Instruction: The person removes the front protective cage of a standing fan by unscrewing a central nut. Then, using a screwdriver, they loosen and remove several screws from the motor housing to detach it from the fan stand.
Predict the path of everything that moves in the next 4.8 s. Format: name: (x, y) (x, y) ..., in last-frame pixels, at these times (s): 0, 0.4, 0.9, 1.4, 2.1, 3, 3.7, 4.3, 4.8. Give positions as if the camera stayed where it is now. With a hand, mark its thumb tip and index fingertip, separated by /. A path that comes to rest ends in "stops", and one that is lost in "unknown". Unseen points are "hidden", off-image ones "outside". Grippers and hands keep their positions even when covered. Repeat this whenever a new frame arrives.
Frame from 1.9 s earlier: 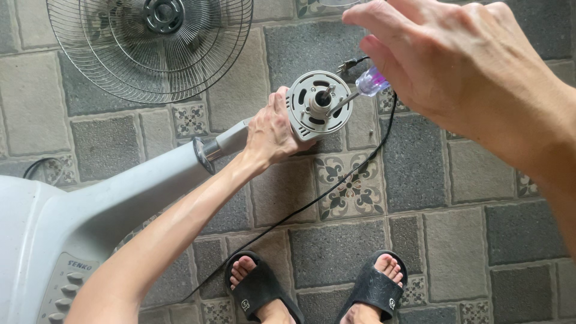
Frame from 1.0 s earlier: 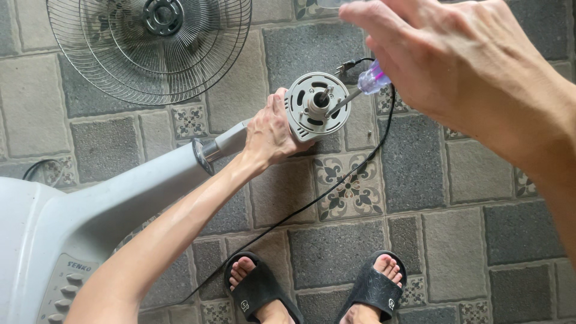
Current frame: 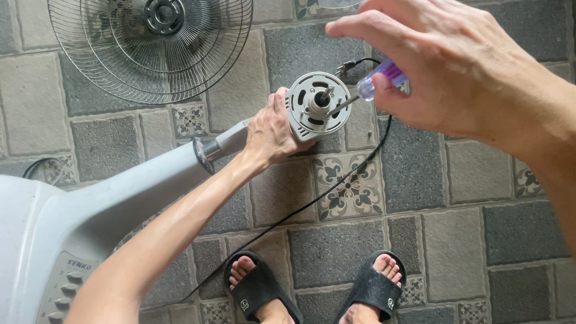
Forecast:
screwdriver with clear purple handle: (367, 87) (365, 83) (365, 84) (368, 84) (366, 84) (400, 80) (498, 106) (475, 105) (480, 114)
small metal screw: (328, 115) (327, 115) (328, 116) (328, 115) (329, 116) (335, 119) (367, 140) (367, 141) hidden
left hand: (310, 139)/(284, 90) (311, 139)/(283, 90) (299, 138)/(284, 90) (294, 137)/(282, 91) (297, 137)/(282, 90) (309, 149)/(276, 78) (369, 139)/(374, 136) (363, 140)/(367, 138) (371, 144)/(378, 140)
right hand: (375, 71)/(345, 22) (369, 66)/(343, 19) (372, 70)/(347, 14) (362, 70)/(350, 9) (372, 70)/(343, 14) (417, 53)/(414, 30) (549, 69)/(539, 53) (508, 92)/(500, 79) (497, 103)/(495, 93)

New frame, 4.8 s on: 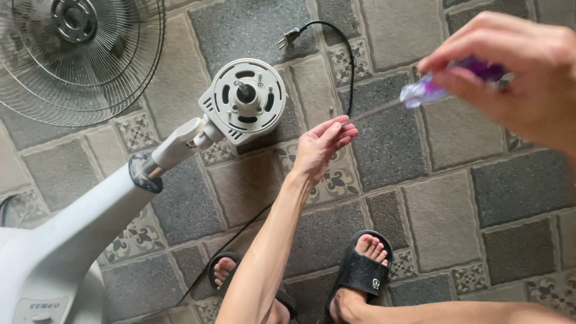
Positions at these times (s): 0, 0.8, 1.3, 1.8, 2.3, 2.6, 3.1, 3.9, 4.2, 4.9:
screwdriver with clear purple handle: (414, 95) (507, 12) (490, 18) (427, 17) (304, 16) (252, 37) (269, 27) (270, 18) (247, 28) (210, 46)
left hand: (334, 127)/(343, 121) (324, 140)/(326, 136) (321, 118)/(314, 107) (304, 195)/(303, 179) (262, 146)/(200, 83) (246, 136)/(216, 89) (237, 141)/(218, 97) (241, 143)/(220, 95) (242, 142)/(221, 96) (241, 135)/(222, 98)
right hand: (431, 80)/(428, 67) (511, 27)/(500, 34) (569, 14)/(552, 31) unknown

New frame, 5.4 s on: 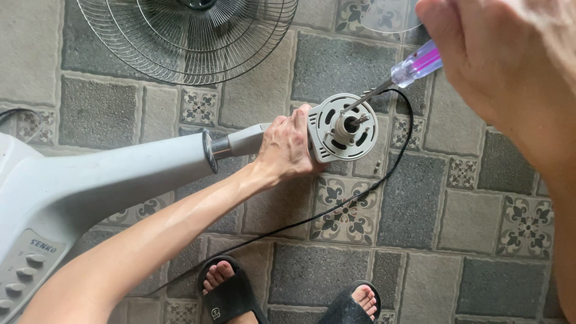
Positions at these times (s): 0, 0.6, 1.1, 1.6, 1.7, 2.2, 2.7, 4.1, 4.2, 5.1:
screwdriver with clear purple handle: (402, 75) (408, 75) (415, 71) (413, 70) (414, 71) (412, 73) (411, 78) (417, 75) stops
right hand: (426, 11)/(439, 14) (439, 21)/(449, 6) (429, 36)/outside (446, 24)/(452, 10) (446, 27)/(451, 3) (428, 34)/(421, 14) (431, 41)/(422, 13) (440, 33)/(439, 14) (443, 34)/(432, 13) (441, 29)/outside

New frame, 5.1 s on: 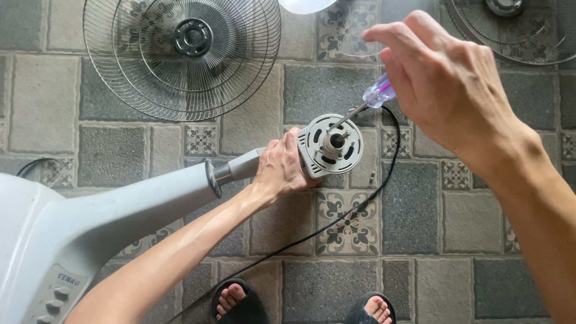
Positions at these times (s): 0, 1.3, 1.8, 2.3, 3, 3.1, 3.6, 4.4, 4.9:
right hand: (384, 58)/(371, 38) (374, 72)/(364, 49) (375, 71)/(364, 45) (369, 71)/(370, 42) (385, 71)/(370, 41) (379, 77)/(370, 43) (368, 74)/(372, 33) (385, 55)/(373, 17) (379, 77)/(366, 25)

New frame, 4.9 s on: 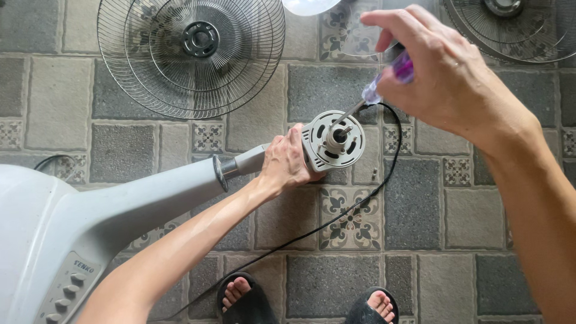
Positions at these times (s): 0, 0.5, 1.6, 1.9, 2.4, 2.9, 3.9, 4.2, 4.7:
screwdriver with clear purple handle: (372, 94) (379, 97) (384, 96) (384, 95) (378, 98) (381, 93) (384, 91) (383, 90) (380, 93)
small metal screw: (333, 125) (345, 123) (352, 122) (352, 122) (344, 124) stops
left hand: (301, 168)/(299, 128) (324, 171)/(303, 126) (327, 171)/(302, 125) (323, 170)/(300, 126) (322, 171)/(303, 126) (320, 171)/(300, 125) (316, 170)/(300, 126) (316, 170)/(299, 125) (310, 168)/(299, 126)
right hand: (379, 66)/(366, 16) (387, 64)/(380, 16) (391, 66)/(384, 42) (384, 67)/(386, 45) (383, 69)/(391, 41) (391, 59)/(391, 44) (391, 62)/(391, 35) (390, 57)/(395, 46) (387, 71)/(387, 43)

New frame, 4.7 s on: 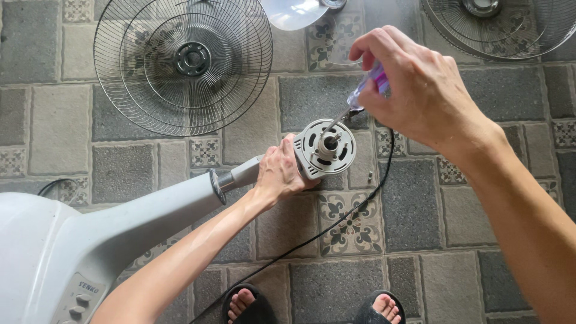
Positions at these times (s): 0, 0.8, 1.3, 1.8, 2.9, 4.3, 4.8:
screwdriver with clear purple handle: (356, 101) (368, 101) (394, 98) (475, 109) (416, 159) (470, 157) (480, 133)
small metal screw: (323, 132) (329, 140) (323, 131) (370, 145) (352, 177) hidden (379, 171)
left hand: (305, 176)/(292, 136) (309, 154)/(297, 120) (313, 139)/(323, 116) (308, 128)/(328, 100) (347, 180)/(347, 172) (350, 175)/(354, 162) (335, 218)/(342, 206)
right hand: (361, 80)/(358, 55) (370, 63)/(376, 51) (404, 49)/(420, 34) (535, 44)/(541, 35) (435, 139)/(440, 135) (496, 140)/(504, 136) (517, 115)/(527, 110)

